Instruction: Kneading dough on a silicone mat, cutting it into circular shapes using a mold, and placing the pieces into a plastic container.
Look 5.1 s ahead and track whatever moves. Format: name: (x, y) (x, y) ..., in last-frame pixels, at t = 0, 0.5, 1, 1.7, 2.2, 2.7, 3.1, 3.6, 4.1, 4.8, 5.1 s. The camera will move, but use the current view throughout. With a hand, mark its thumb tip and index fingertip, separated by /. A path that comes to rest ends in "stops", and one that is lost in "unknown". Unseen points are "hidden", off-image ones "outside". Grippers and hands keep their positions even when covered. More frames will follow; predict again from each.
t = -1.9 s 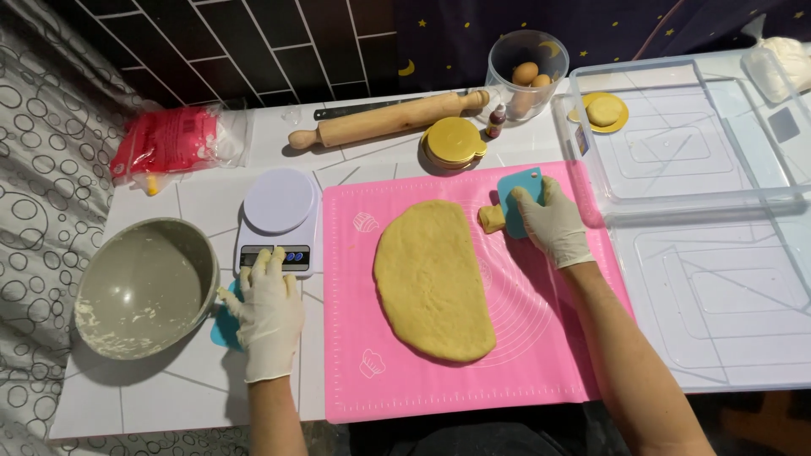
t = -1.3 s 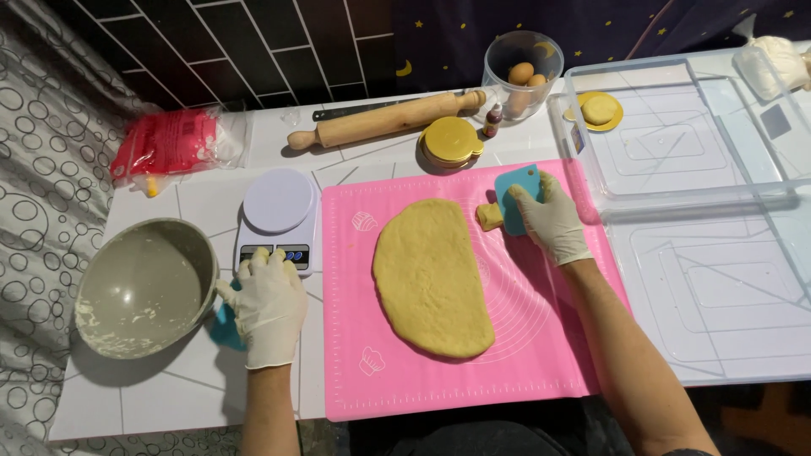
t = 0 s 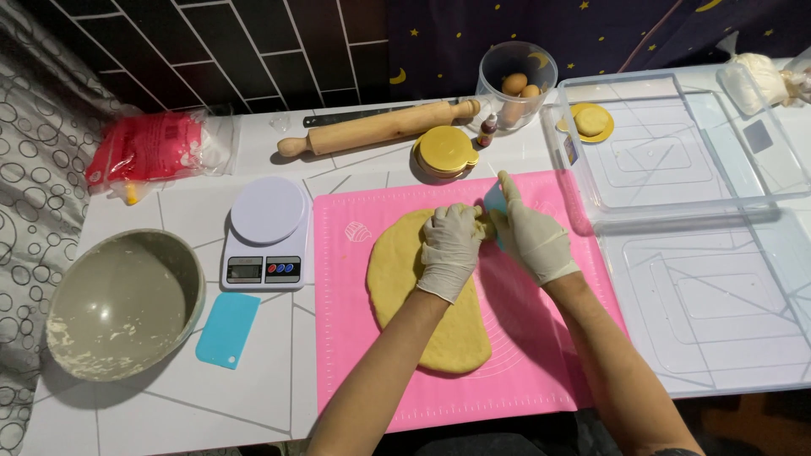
blue plastic dough scraper: (495, 203) (496, 204) (527, 192) (515, 195) (526, 190) (529, 197) (520, 197) (525, 222) (528, 186) stops
small yellow dough portion: (483, 227) (484, 226) (485, 229) (267, 204) stops
small cut chunk of yellow dough: hidden hidden (501, 223) (501, 223) (501, 223) (506, 217) (503, 219) (501, 220) (498, 220) (280, 181) (275, 191)
left hand: (484, 230)/(478, 220) (487, 230)/(480, 217) (485, 239)/(484, 221) (271, 202)/(259, 198) (481, 209)/(484, 189) (512, 218)/(503, 203) (510, 222)/(499, 212) (505, 216)/(499, 209) (501, 231)/(504, 215) (297, 181)/(281, 167) (278, 195)/(267, 196)
right hand: (495, 215)/(505, 174) (495, 216)/(509, 177) (520, 184)/(542, 164) (503, 187)/(530, 169) (523, 183)/(547, 164) (525, 197)/(543, 165) (515, 210)/(525, 182) (520, 223)/(528, 202) (522, 180)/(544, 168) (521, 175)/(542, 165) (511, 174)/(536, 164)

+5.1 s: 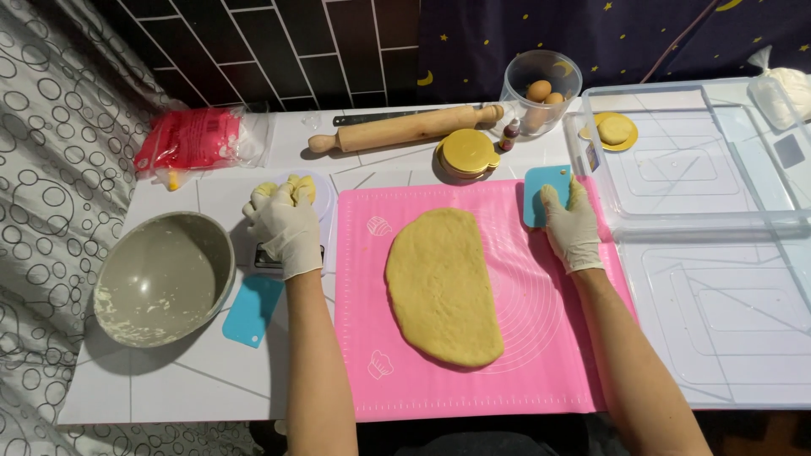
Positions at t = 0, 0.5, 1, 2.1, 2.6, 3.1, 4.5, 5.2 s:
blue plastic dough scraper: (545, 194) (544, 194) (573, 186) (527, 212) (520, 215) (515, 210) (547, 199) (543, 203)
yellow dough scraps: hidden hidden (548, 224) (501, 231) (503, 234) (503, 229) (514, 231) (514, 231)
left hand: (306, 190)/(295, 190) (454, 206)/(453, 188) (549, 226)/(538, 199) (504, 234)/(496, 228) (502, 233)/(494, 228) (499, 235)/(497, 229) (502, 222)/(497, 213) (445, 195)/(442, 175)
right hand: (530, 179)/(555, 171) (541, 185)/(561, 175) (572, 173)/(589, 168) (516, 212)/(537, 189) (514, 236)/(525, 212) (511, 219)/(524, 207) (539, 199)/(574, 180) (524, 210)/(541, 182)

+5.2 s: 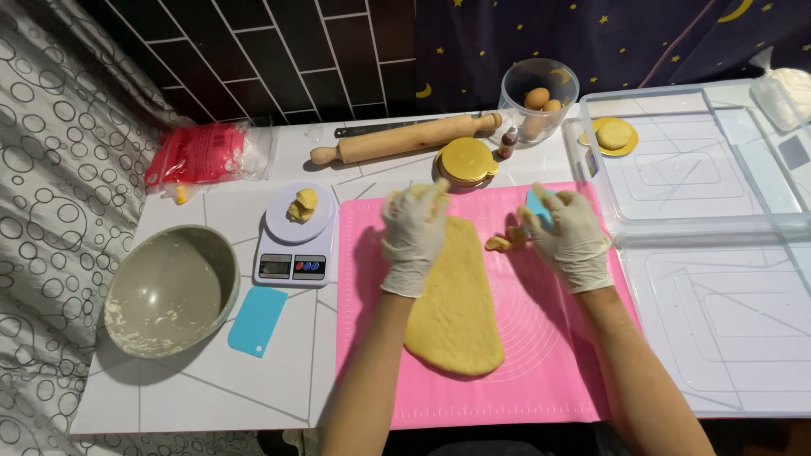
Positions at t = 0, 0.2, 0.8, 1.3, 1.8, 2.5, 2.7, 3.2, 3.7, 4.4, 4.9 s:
small yellow dough portion: (302, 206) (302, 206) (302, 203) (415, 204) (472, 230) (482, 230) (480, 231) (477, 234) (486, 237) (489, 233) (489, 245)
yellow dough scraps: (507, 239) (502, 240) (500, 225) (517, 223) stops
left hand: (444, 201)/(441, 182) (344, 186)/(318, 171) (319, 194)/(302, 202) (423, 218)/(407, 189) (477, 228)/(474, 217) (478, 233)/(469, 211) (481, 239)/(477, 218) (473, 229)/(472, 210) (497, 246)/(489, 218) (495, 238)/(486, 226) (498, 237)/(491, 238)
right hand: (523, 215)/(540, 187) (491, 244)/(496, 221) (496, 226)/(498, 217) (491, 231)/(501, 205) (473, 245)/(476, 219) (481, 240)/(492, 211) (491, 235)/(496, 212) (472, 249)/(475, 229) (485, 237)/(489, 217) (489, 229)/(486, 215) (486, 238)/(490, 220)

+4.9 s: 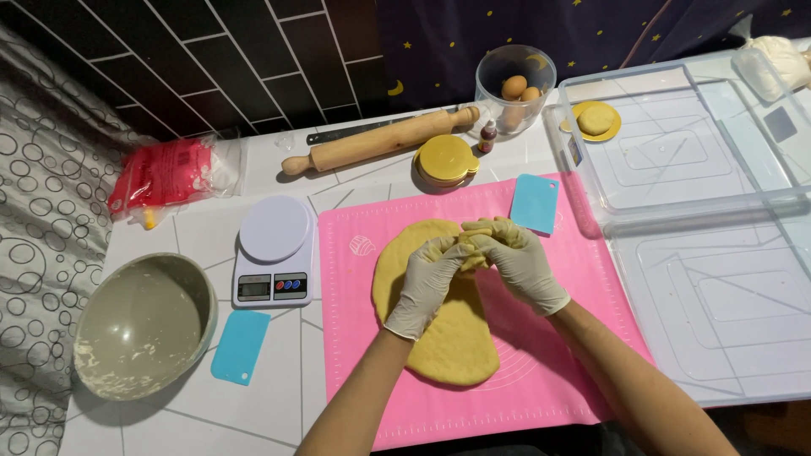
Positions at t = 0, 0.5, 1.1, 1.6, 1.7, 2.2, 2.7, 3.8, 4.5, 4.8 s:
left hand: (480, 241)/(474, 241) (477, 235)/(470, 229) (480, 246)/(472, 251) (478, 247)/(473, 250) (475, 244)/(472, 246) (455, 236)/(454, 245) (458, 238)/(441, 232) (476, 256)/(457, 235) (470, 248)/(452, 230) (482, 251)/(459, 228)
right hand: (468, 241)/(470, 222) (461, 241)/(468, 228) (469, 235)/(474, 265) (474, 229)/(479, 248) (480, 228)/(483, 244) (457, 264)/(462, 218) (460, 267)/(459, 240) (469, 247)/(464, 237) (462, 259)/(472, 209) (465, 248)/(464, 221)

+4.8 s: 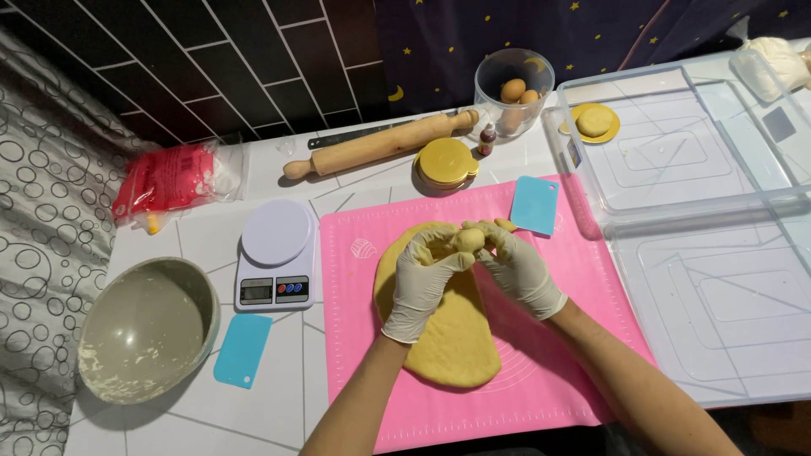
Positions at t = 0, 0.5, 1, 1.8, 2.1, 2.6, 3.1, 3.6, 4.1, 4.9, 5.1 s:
small yellow dough portion: (469, 239) (460, 240) (479, 239) (476, 247) (474, 253) (475, 250) (483, 236) (452, 242) (470, 246) (463, 243) (459, 240)
left hand: (483, 252)/(459, 229) (463, 250)/(452, 228) (469, 254)/(457, 225) (471, 250)/(465, 232) (482, 261)/(477, 243) (466, 250)/(470, 248) (485, 263)/(459, 221) (476, 256)/(440, 223) (486, 260)/(472, 238) (476, 245)/(466, 234) (468, 246)/(459, 231)
right hand: (465, 249)/(464, 223) (462, 258)/(464, 224) (458, 256)/(460, 239) (459, 254)/(462, 230) (457, 263)/(457, 221) (454, 265)/(461, 224) (467, 240)/(462, 236) (454, 258)/(462, 228) (459, 256)/(467, 232) (459, 253)/(466, 226) (466, 252)/(468, 220)

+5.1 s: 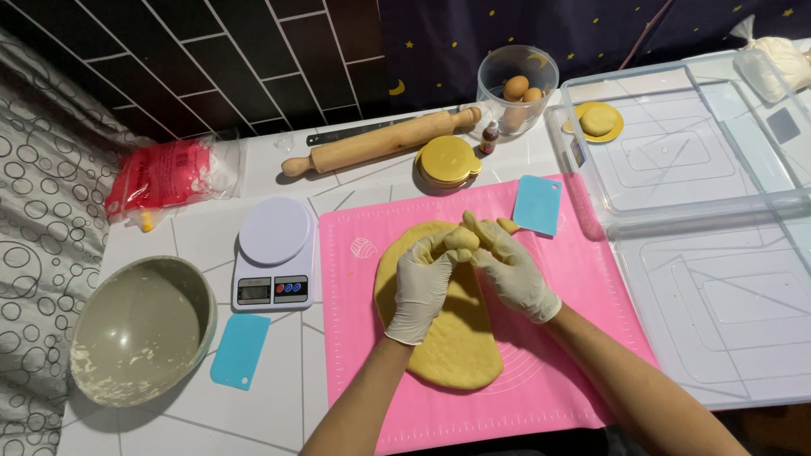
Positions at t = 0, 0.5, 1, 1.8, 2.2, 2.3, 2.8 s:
left hand: (471, 247)/(462, 232) (472, 242)/(468, 234) (446, 230)/(451, 237) (482, 250)/(470, 230) (461, 238)/(457, 233) (464, 242)/(460, 236) (474, 238)/(470, 239)
right hand: (469, 253)/(470, 221) (472, 239)/(473, 230) (459, 264)/(462, 223) (468, 258)/(476, 247) (454, 266)/(471, 208) (459, 262)/(467, 215) (462, 254)/(469, 224)

